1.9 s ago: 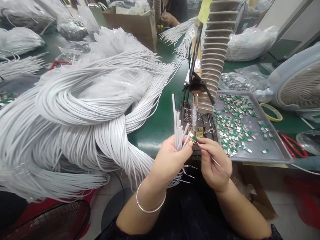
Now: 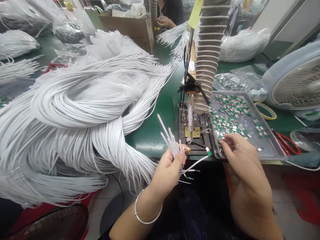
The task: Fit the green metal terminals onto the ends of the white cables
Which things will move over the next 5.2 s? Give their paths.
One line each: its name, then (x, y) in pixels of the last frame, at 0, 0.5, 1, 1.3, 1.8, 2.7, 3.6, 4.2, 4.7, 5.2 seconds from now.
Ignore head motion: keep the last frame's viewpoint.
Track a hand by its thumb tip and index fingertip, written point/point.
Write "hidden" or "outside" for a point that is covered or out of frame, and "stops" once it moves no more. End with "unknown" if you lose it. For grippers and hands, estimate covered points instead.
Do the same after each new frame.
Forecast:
bunch of white cables: (174, 147) (177, 147) (179, 146) (179, 146) (179, 146) (178, 144) (179, 140) stops
thin solder wire: (247, 154) (246, 151) (222, 157) (218, 156) (216, 156) (213, 165) (212, 164) stops
green metal terminal: hidden (225, 135) (198, 149) (194, 149) (194, 148) (192, 145) (194, 142) stops
left hand: (184, 149)/(187, 149) (187, 149)/(188, 150) (190, 150)/(189, 149) (193, 151)/(190, 149) (192, 151)/(191, 149) (189, 146)/(189, 145) (191, 142)/(192, 139) (192, 142)/(192, 140) (192, 143)/(191, 142) (193, 142)/(191, 140)
right hand: (222, 140)/(223, 140) (229, 140)/(224, 135) (203, 152)/(201, 151) (198, 151)/(196, 151) (197, 150)/(195, 152) (203, 160)/(198, 151) (200, 154)/(195, 148) stops

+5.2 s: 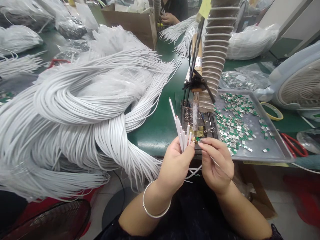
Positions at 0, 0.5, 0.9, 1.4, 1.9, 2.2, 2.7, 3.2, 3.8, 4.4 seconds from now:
bunch of white cables: (183, 139) (183, 138) (182, 142) (177, 145) (180, 146) (180, 142) (180, 139) stops
thin solder wire: (215, 163) (216, 162) (218, 161) (214, 162) (214, 161) (217, 160) (215, 156) stops
green metal terminal: (198, 140) (198, 140) (197, 143) (195, 151) (195, 146) (193, 141) (193, 137) stops
left hand: (197, 141)/(195, 139) (197, 141)/(195, 139) (196, 144)/(195, 143) (192, 149)/(192, 152) (193, 152)/(192, 156) (192, 145)/(192, 147) (193, 142)/(193, 142) stops
right hand: (204, 152)/(199, 145) (205, 153)/(199, 145) (207, 154)/(202, 145) (201, 151)/(196, 152) (205, 154)/(203, 140) (206, 153)/(201, 148) (203, 150)/(199, 146) stops

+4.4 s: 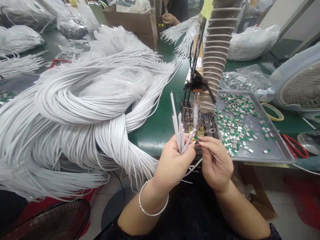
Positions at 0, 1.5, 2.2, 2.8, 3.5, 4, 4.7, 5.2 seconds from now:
bunch of white cables: (181, 140) (180, 138) (180, 137) (180, 143) (177, 144) (181, 144) (183, 145) (184, 146)
thin solder wire: (215, 157) (216, 155) (216, 154) (217, 159) (246, 146) (243, 144) (247, 148) (226, 154)
green metal terminal: (195, 137) (198, 141) (198, 140) (197, 145) (212, 162) (214, 165) (214, 168) (211, 168)
green metal terminal: hidden hidden hidden hidden hidden hidden (222, 141) (199, 147)
left hand: (195, 142)/(194, 142) (191, 141)/(194, 148) (192, 141)/(194, 146) (191, 145)/(194, 151) (188, 144)/(189, 146) (193, 148)/(191, 149) (194, 147)/(194, 150) (197, 149)/(196, 147)
right hand: (203, 149)/(198, 145) (204, 149)/(201, 147) (204, 147)/(201, 145) (207, 154)/(201, 150) (229, 138)/(225, 136) (224, 139)/(221, 137) (226, 141)/(222, 138) (205, 148)/(202, 149)

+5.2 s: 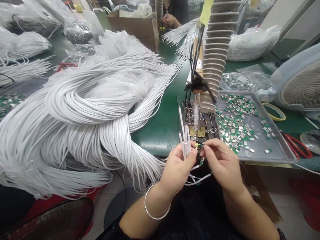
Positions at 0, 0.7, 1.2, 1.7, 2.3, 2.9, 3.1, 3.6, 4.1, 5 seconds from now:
bunch of white cables: (186, 145) (183, 144) (182, 143) (182, 142) (182, 139) (182, 138) (181, 139) (183, 143) (182, 145) (182, 139)
thin solder wire: (226, 153) (226, 160) (223, 164) (222, 163) (222, 162) (221, 161) (221, 161) (221, 159) (217, 161) (221, 155)
green metal terminal: (212, 167) (207, 166) (206, 166) (205, 166) (204, 164) (204, 163) (203, 164) hidden hidden hidden
green metal terminal: (200, 146) (199, 144) (198, 144) (199, 142) (200, 140) (200, 139) (200, 140) (201, 146) (200, 148) (197, 139)
left hand: (198, 148)/(197, 147) (196, 146)/(195, 145) (196, 146)/(194, 145) (197, 145)/(195, 144) (198, 143)/(195, 142) (198, 141)/(194, 144) (197, 141)/(194, 144) (198, 150)/(196, 153) (197, 152)/(197, 158) (196, 144)/(194, 148)
right hand: (206, 147)/(203, 148) (216, 155)/(216, 142) (208, 155)/(203, 151) (209, 153)/(202, 150) (207, 152)/(201, 147) (207, 151)/(201, 145) (206, 151)/(200, 146) (209, 151)/(203, 145) (204, 153)/(201, 151) (208, 151)/(204, 147)

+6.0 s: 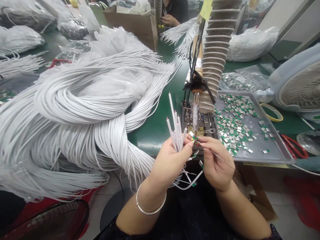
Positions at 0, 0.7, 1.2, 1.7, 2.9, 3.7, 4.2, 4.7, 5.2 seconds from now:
bunch of white cables: (178, 138) (177, 148) (179, 147) (179, 147) (184, 145) (184, 147) (182, 144) (184, 142) (184, 141)
thin solder wire: (218, 157) (223, 164) (244, 143) (243, 142) (228, 158) (219, 158) (220, 165) (219, 164) (219, 163)
green metal terminal: (193, 137) (201, 168) (206, 165) (207, 165) (207, 166) hidden hidden hidden hidden
green metal terminal: hidden hidden hidden hidden (203, 149) (199, 148) (197, 144) (199, 141) (199, 140)
left hand: (193, 143)/(191, 147) (194, 151)/(196, 160) (189, 155)/(190, 151) (191, 152)/(190, 152) (197, 151)/(195, 149) (198, 152)/(196, 151) (195, 147)/(193, 146) (195, 145)/(194, 143) (195, 144)/(194, 143)
right hand: (204, 150)/(199, 146) (209, 159)/(201, 154) (225, 139)/(225, 137) (225, 140)/(222, 138) (207, 151)/(205, 150) (207, 153)/(200, 147) (208, 157)/(203, 151) (205, 152)/(199, 147) (205, 151)/(199, 146)

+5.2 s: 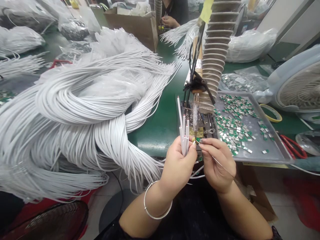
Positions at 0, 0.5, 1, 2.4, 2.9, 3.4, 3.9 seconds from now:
thin solder wire: (218, 163) (219, 163) (218, 165) (218, 152) stops
left hand: (195, 144)/(194, 143) (194, 144)/(194, 142) (194, 146)/(193, 145) (193, 141)/(192, 145) (193, 141)/(192, 143) (192, 142)/(190, 146) (193, 145)/(192, 150)
right hand: (205, 151)/(199, 146) (205, 151)/(199, 147) (205, 154)/(199, 149) (200, 146)/(197, 144) stops

